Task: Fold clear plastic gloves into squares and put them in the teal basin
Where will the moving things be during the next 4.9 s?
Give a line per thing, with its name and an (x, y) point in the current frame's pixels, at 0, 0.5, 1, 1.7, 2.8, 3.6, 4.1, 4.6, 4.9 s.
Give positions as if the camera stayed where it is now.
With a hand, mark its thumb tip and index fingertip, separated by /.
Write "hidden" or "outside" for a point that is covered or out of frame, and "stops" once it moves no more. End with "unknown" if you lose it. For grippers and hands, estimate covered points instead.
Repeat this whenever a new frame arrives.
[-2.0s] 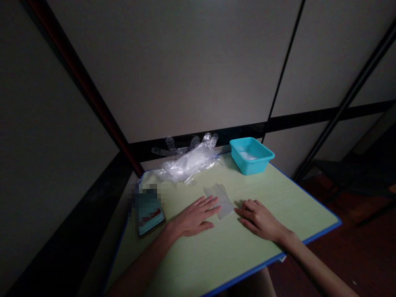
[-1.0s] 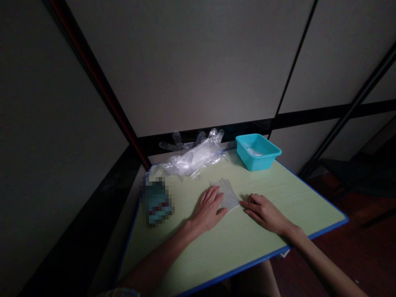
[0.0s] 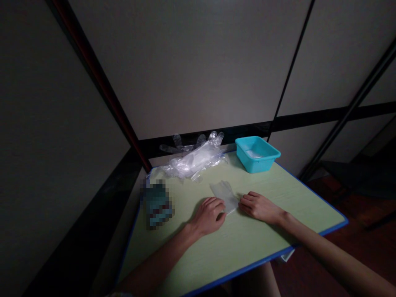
left hand: (224, 214)/(227, 212) (224, 214)/(227, 212) (226, 214)/(228, 208) (223, 206)/(228, 210) (217, 196)/(211, 183) (218, 197)/(212, 184) (216, 197)/(216, 186) (225, 207)/(222, 189) (226, 207)/(223, 190)
right hand: (241, 206)/(244, 209) (240, 208)/(241, 209) (241, 205)/(234, 202) (237, 201)/(233, 201) (224, 186)/(223, 184) (231, 185)/(230, 182) (231, 185)/(230, 183) (230, 184)/(229, 183) (233, 180)/(229, 178)

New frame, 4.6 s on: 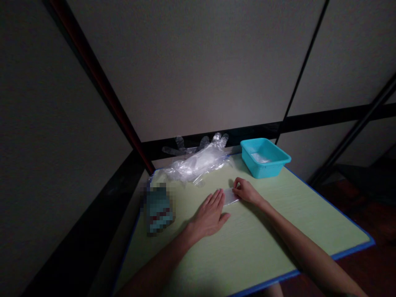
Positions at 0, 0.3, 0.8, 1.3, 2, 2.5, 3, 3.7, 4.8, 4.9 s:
left hand: (229, 215)/(226, 195) (229, 215)/(226, 196) (230, 215)/(227, 195) (230, 217)/(227, 195) (228, 214)/(220, 190) (231, 219)/(228, 196) (232, 219)/(230, 197) (213, 195)/(218, 188) (221, 207)/(225, 198) (222, 205)/(224, 198)
right hand: (234, 190)/(234, 188) (238, 186)/(234, 183) (225, 211)/(223, 192) unknown

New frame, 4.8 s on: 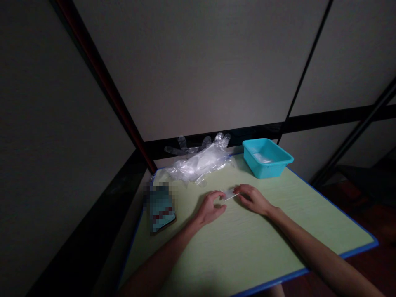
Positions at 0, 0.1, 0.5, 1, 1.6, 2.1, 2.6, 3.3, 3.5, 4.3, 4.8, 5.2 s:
left hand: (223, 206)/(227, 197) (224, 205)/(226, 197) (223, 195)/(221, 200) (223, 194)/(220, 198) (226, 199)/(226, 192) (228, 202)/(227, 192) (228, 203)/(227, 190) stops
right hand: (238, 196)/(234, 196) (238, 194)/(236, 196) (237, 190)/(237, 188) (233, 196)/(232, 191) (233, 197)/(231, 190) (233, 201)/(231, 189) (236, 202)/(230, 188) (235, 200)/(231, 193) (236, 201)/(230, 192) (236, 203)/(230, 191) (238, 208)/(230, 190) (237, 202)/(231, 191)

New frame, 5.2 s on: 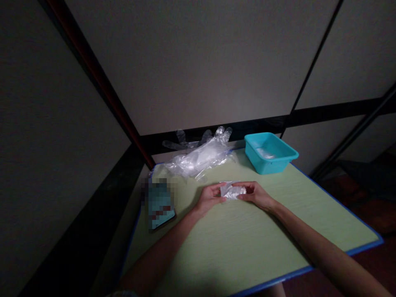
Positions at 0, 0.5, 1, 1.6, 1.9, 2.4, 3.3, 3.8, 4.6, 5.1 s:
left hand: (229, 201)/(227, 184) (229, 202)/(227, 182) (226, 194)/(224, 180) (232, 199)/(227, 184) (232, 199)/(228, 187) (228, 193)/(222, 182) (225, 191)/(218, 180) (224, 187)/(224, 180) (223, 187)/(224, 181) (224, 188)/(222, 177)
right hand: (238, 199)/(232, 187) (239, 200)/(232, 187) (239, 201)/(232, 187) (241, 189)/(238, 181) (241, 188)/(241, 176) (240, 190)/(238, 174) (236, 199)/(229, 183) (236, 202)/(228, 188) (236, 202)/(228, 190) (236, 199)/(229, 186)

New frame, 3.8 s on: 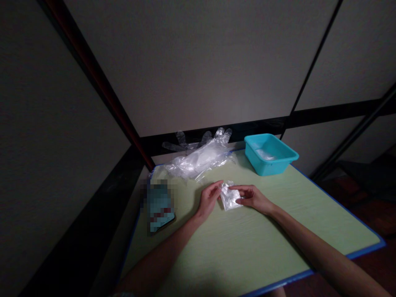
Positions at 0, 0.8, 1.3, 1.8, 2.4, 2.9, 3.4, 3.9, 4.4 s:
folded clear plastic glove: (230, 196) (229, 197) (230, 194) (231, 192) (231, 191) (230, 191) (231, 191) (231, 190) (253, 162)
left hand: (224, 188)/(224, 182) (223, 188)/(224, 183) (224, 189)/(222, 178) (228, 195)/(227, 188) (228, 196)/(225, 185) (226, 195)/(225, 184) (227, 196)/(225, 185) (224, 190)/(221, 181) (250, 156)/(251, 157)
right hand: (236, 204)/(228, 190) (236, 204)/(228, 191) (236, 201)/(229, 188) (236, 198)/(229, 185) (235, 198)/(229, 183) (235, 197)/(230, 184) (236, 197)/(230, 184) (236, 196)/(231, 182) (259, 169)/(257, 155)

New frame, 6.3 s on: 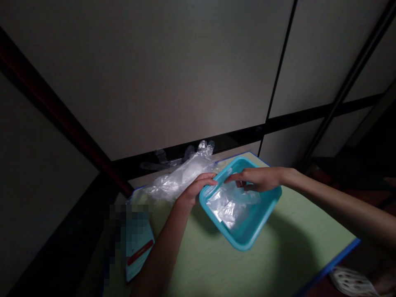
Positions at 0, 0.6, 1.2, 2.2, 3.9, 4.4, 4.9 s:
folded clear plastic glove: (243, 194) (238, 198) (235, 197) (233, 193) (239, 161) stops
teal plastic basin: (240, 199) (242, 205) (241, 205) (244, 202) (251, 164) (243, 158) (244, 160)
right hand: (245, 190)/(225, 186) (249, 195)/(237, 196) (242, 200)/(242, 203) (244, 197)/(244, 203) (265, 164)/(267, 168) (254, 154)/(257, 161) (248, 173)/(249, 179)

